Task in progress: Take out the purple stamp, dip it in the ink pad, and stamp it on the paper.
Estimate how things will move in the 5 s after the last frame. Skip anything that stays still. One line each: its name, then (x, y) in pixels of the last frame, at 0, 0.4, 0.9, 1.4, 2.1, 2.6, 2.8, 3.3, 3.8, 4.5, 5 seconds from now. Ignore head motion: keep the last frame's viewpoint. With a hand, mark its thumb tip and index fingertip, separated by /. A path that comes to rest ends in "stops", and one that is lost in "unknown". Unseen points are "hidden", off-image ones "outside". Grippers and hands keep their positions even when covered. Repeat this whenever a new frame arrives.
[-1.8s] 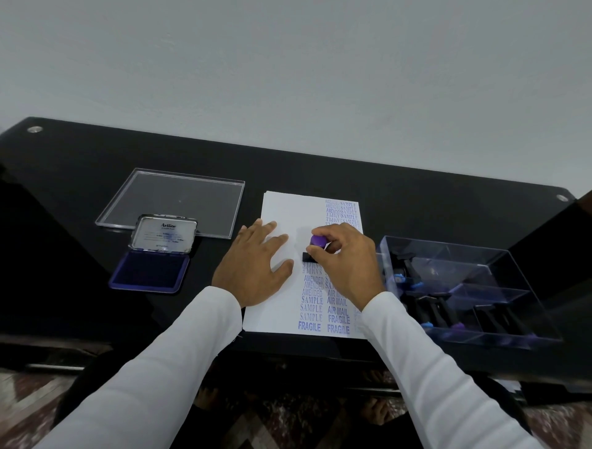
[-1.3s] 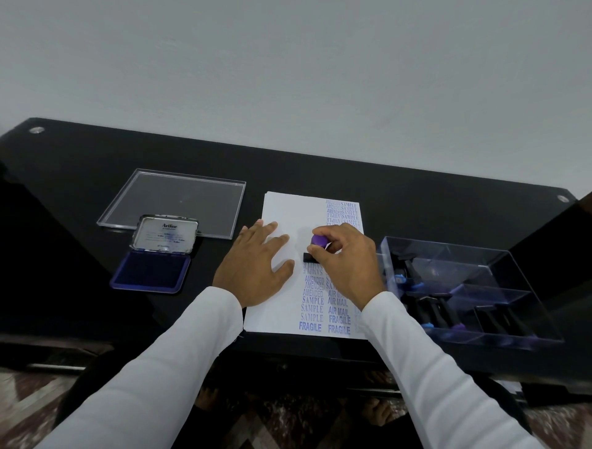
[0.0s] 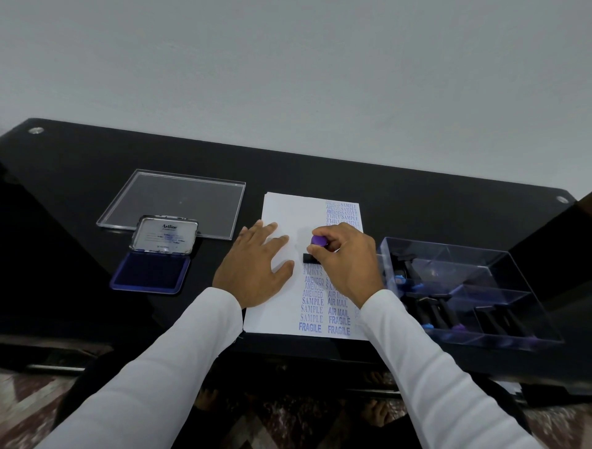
purple-handled rubber stamp: (317, 248) (317, 248) (317, 247) (317, 247) (317, 248) (316, 248) (323, 244) (347, 243) (347, 247) (376, 254) (491, 267)
left hand: (294, 258)/(285, 232) (294, 258)/(286, 233) (294, 259)/(286, 233) (294, 259)/(285, 232) (294, 259)/(286, 233) (294, 259)/(285, 233) (294, 259)/(286, 233) (293, 258)/(287, 233) (293, 258)/(287, 233) (324, 261)/(313, 230) (414, 271)/(404, 237)
right hand: (312, 242)/(315, 231) (312, 243)/(315, 232) (314, 242)/(315, 233) (314, 242)/(316, 231) (314, 242)/(316, 231) (313, 242)/(315, 231) (320, 238)/(324, 226) (350, 234)/(353, 227) (349, 237)/(352, 230) (378, 243)/(381, 236) (481, 257)/(485, 249)

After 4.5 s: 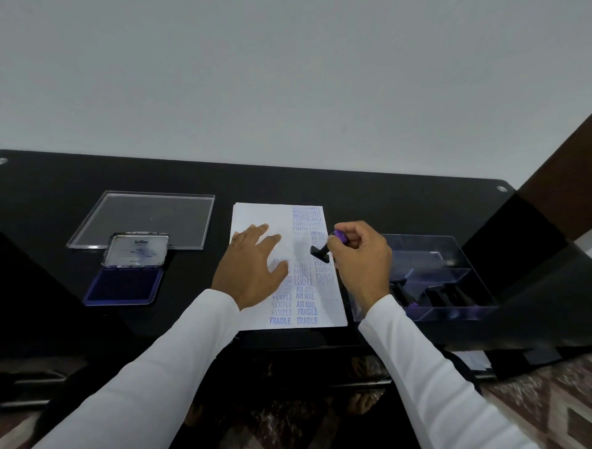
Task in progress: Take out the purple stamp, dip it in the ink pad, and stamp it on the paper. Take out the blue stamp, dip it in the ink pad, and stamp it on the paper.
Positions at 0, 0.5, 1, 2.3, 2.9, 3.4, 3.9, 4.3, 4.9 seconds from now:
purple-handled rubber stamp: (330, 245) (414, 246) (445, 255) (429, 255) (438, 266) stops
blue-handled rubber stamp: (360, 264) (360, 264) (360, 264) (360, 264) (360, 264) (360, 264) (361, 260) (374, 255) (375, 251)
left hand: (289, 259)/(278, 232) (367, 258)/(358, 230) (422, 257)/(415, 233) (420, 257)/(411, 234) (373, 252)/(367, 228) (359, 259)/(353, 234) stops
right hand: (333, 236)/(335, 230) (419, 240)/(422, 232) (453, 254)/(454, 244) (443, 253)/(446, 249) (400, 248)/(397, 240) (369, 257)/(379, 273) (365, 256)/(372, 272) (379, 254)/(376, 243) (382, 244)/(378, 237)

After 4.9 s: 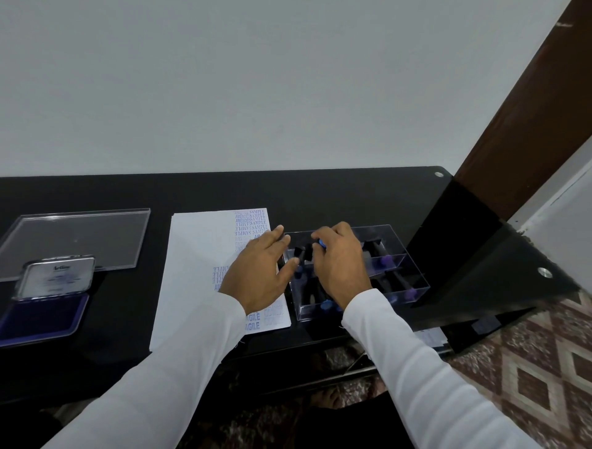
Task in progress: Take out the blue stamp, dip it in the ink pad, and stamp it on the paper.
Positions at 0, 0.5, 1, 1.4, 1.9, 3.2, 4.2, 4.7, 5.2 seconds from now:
blue-handled rubber stamp: (316, 247) (235, 246) (88, 280) (21, 302) (11, 307) (16, 308) stops
left hand: (297, 256)/(287, 232) (206, 267)/(193, 237) (50, 315)/(38, 288) (9, 337)/outside (7, 344)/outside stops
right hand: (318, 240)/(315, 233) (233, 242)/(232, 229) (93, 281)/(82, 263) (20, 298)/(13, 283) (8, 301)/(5, 290) (14, 301)/(10, 287) (16, 301)/(10, 288) (18, 306)/(15, 296) (17, 305)/(11, 291)

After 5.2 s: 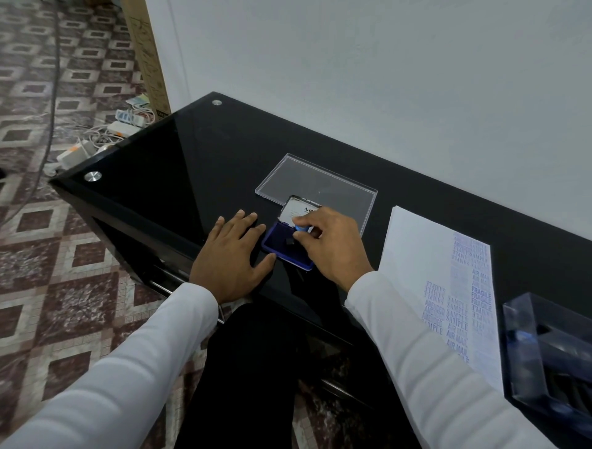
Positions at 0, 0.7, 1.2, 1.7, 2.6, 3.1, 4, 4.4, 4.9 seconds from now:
blue-handled rubber stamp: (295, 233) (296, 234) (295, 232) (295, 233) (296, 232) (297, 235) (295, 232) (310, 230) (407, 252)
left hand: (274, 253)/(262, 224) (274, 252)/(262, 223) (274, 252)/(262, 224) (274, 252)/(263, 224) (274, 252)/(263, 223) (274, 252)/(262, 223) (273, 252)/(262, 224) (282, 250)/(271, 218) (374, 262)/(365, 226)
right hand: (298, 231)/(297, 218) (298, 231)/(297, 218) (298, 230)/(297, 214) (297, 230)/(296, 216) (298, 229)/(297, 213) (298, 234)/(297, 223) (298, 230)/(297, 214) (311, 229)/(313, 213) (408, 246)/(411, 231)

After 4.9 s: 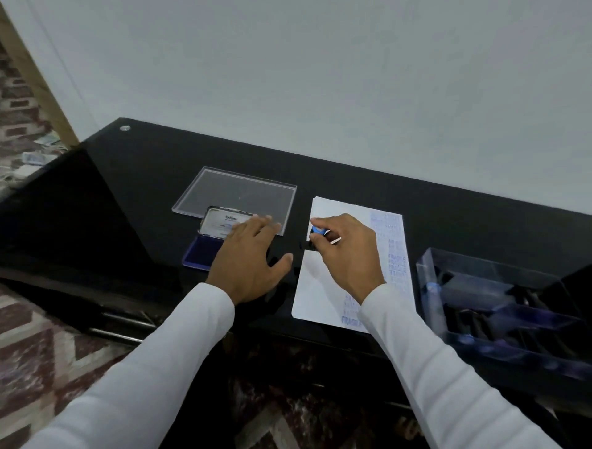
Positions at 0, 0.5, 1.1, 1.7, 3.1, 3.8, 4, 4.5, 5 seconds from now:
blue-handled rubber stamp: (315, 237) (363, 243) stops
left hand: (291, 253)/(279, 222) (338, 253)/(329, 226) (340, 256)/(333, 235) stops
right hand: (314, 231)/(315, 217) (365, 237)/(366, 224) (364, 239)/(364, 227) (363, 241)/(364, 230) stops

